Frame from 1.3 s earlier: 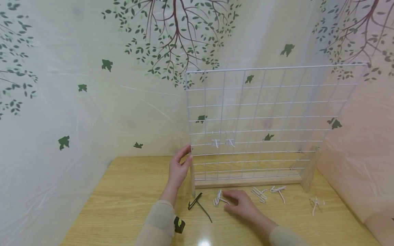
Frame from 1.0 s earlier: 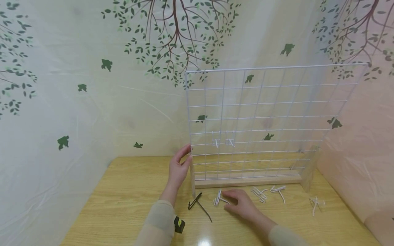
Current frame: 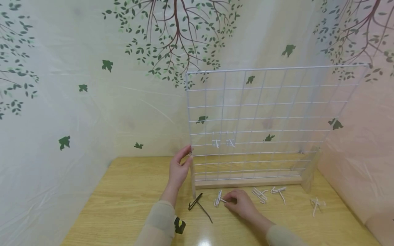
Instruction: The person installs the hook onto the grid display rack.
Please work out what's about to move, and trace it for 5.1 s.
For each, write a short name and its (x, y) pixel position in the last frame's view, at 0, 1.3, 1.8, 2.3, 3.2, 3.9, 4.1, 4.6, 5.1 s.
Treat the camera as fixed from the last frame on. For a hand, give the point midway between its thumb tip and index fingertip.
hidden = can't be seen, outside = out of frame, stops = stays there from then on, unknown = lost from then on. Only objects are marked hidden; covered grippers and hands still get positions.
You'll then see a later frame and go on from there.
white metal hook: (220, 199) (220, 203) (222, 199) (226, 193) (233, 184) (240, 177) (241, 174) (245, 169) (249, 164)
right hand: (224, 202) (225, 204) (227, 200) (232, 195) (239, 183) (247, 177) (249, 176) (253, 171) (258, 167)

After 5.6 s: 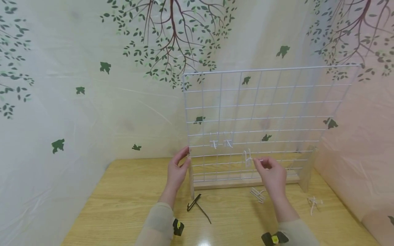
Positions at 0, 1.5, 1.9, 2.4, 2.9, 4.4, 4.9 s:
white metal hook: (248, 158) (245, 138) (243, 141) stops
right hand: (257, 161) (253, 140) (247, 143) (246, 149) (247, 158) (252, 173) (261, 178)

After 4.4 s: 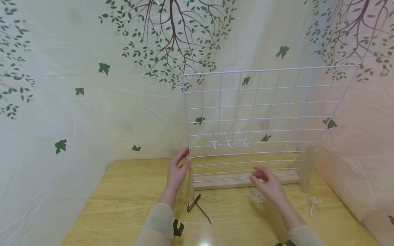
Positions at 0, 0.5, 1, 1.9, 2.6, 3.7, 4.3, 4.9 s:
right hand: (252, 171) (261, 176) (270, 181) (278, 190) stops

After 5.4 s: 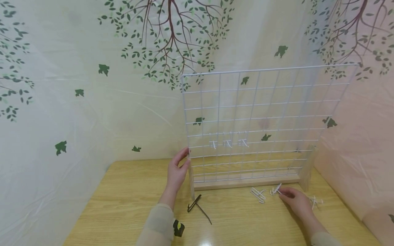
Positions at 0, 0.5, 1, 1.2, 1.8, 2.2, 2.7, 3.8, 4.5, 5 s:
white metal hook: (277, 190) (277, 190) (277, 191) (278, 190) (280, 188) (282, 185) (284, 176) (275, 157) (265, 145) (263, 139)
right hand: (280, 192) (280, 193) (281, 193) (282, 192) (286, 190) (289, 185) (291, 177) (282, 158) (272, 147) (269, 140)

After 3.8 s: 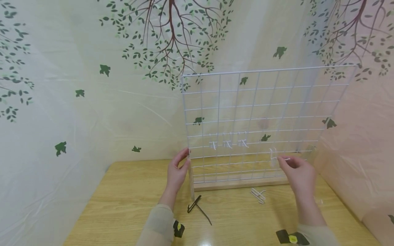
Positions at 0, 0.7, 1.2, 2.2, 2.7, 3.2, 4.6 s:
white metal hook: (274, 157) (264, 145) (262, 139) (258, 143) (254, 139) stops
right hand: (281, 158) (270, 147) (268, 140) (259, 145) (257, 149) (254, 156) (257, 174)

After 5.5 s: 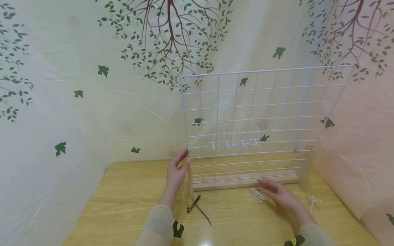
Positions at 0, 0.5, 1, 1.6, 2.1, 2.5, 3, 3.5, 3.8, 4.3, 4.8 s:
right hand: (260, 186) (260, 189) (260, 193) (260, 194) (261, 195) (261, 196) (261, 197) (261, 196) (261, 196) (262, 196) (264, 195)

